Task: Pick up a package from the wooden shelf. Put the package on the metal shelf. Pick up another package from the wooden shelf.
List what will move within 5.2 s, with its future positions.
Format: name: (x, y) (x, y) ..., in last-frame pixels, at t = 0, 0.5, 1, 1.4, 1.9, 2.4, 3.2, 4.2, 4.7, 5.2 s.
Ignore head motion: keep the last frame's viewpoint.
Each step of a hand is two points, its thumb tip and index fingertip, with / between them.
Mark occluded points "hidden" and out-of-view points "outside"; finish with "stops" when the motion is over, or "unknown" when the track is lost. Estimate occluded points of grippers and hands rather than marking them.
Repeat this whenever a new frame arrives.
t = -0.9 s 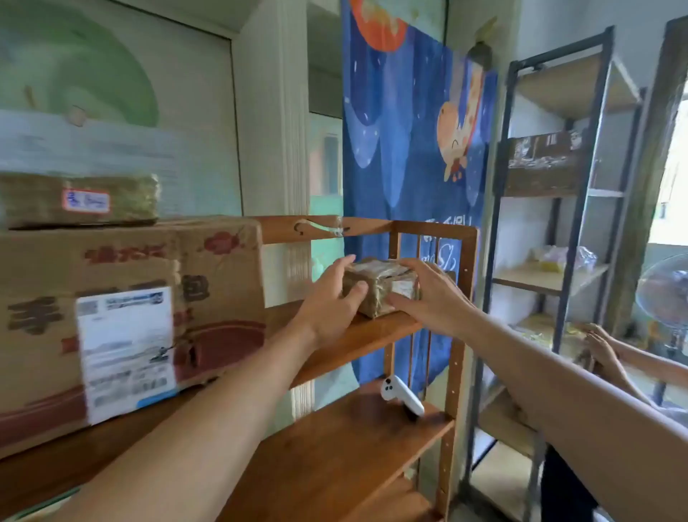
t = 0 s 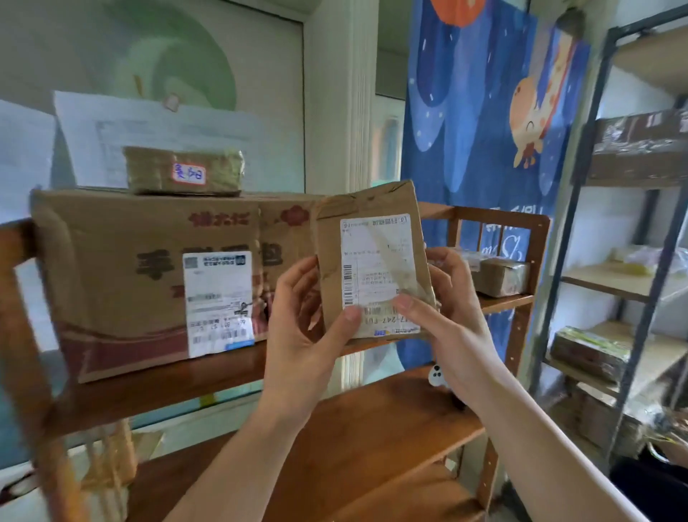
crumpled taped brown package: (372, 263) outside hidden hidden hidden hidden hidden hidden hidden hidden
flat cardboard package with red-bordered sticker: (492, 274) (492, 274) (492, 274) (492, 274) (492, 274) (492, 274) (492, 274) (492, 274) (492, 274) (468, 266)

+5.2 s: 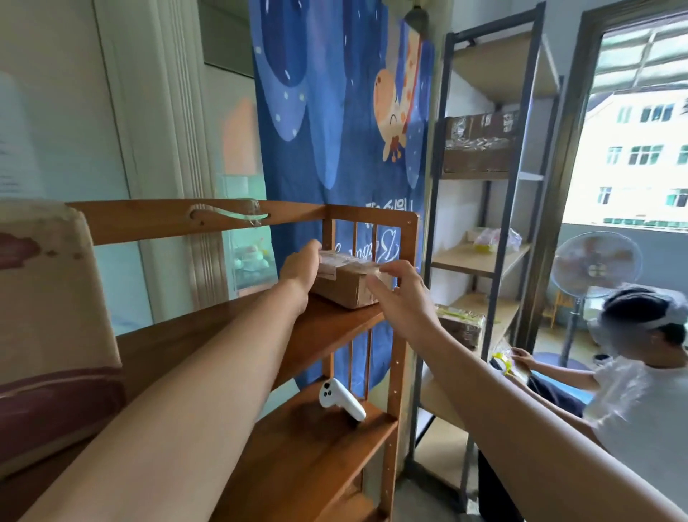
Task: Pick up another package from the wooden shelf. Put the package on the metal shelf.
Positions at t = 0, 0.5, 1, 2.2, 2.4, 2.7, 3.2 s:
flat cardboard package with red-bordered sticker: (347, 280) (346, 279) (357, 254) hidden hidden hidden hidden
left hand: (316, 246)/(328, 262) (303, 252)/(286, 261) (297, 230)/(283, 251) unknown
right hand: (370, 275)/(377, 268) (368, 280)/(387, 265) (423, 263)/(427, 240) unknown

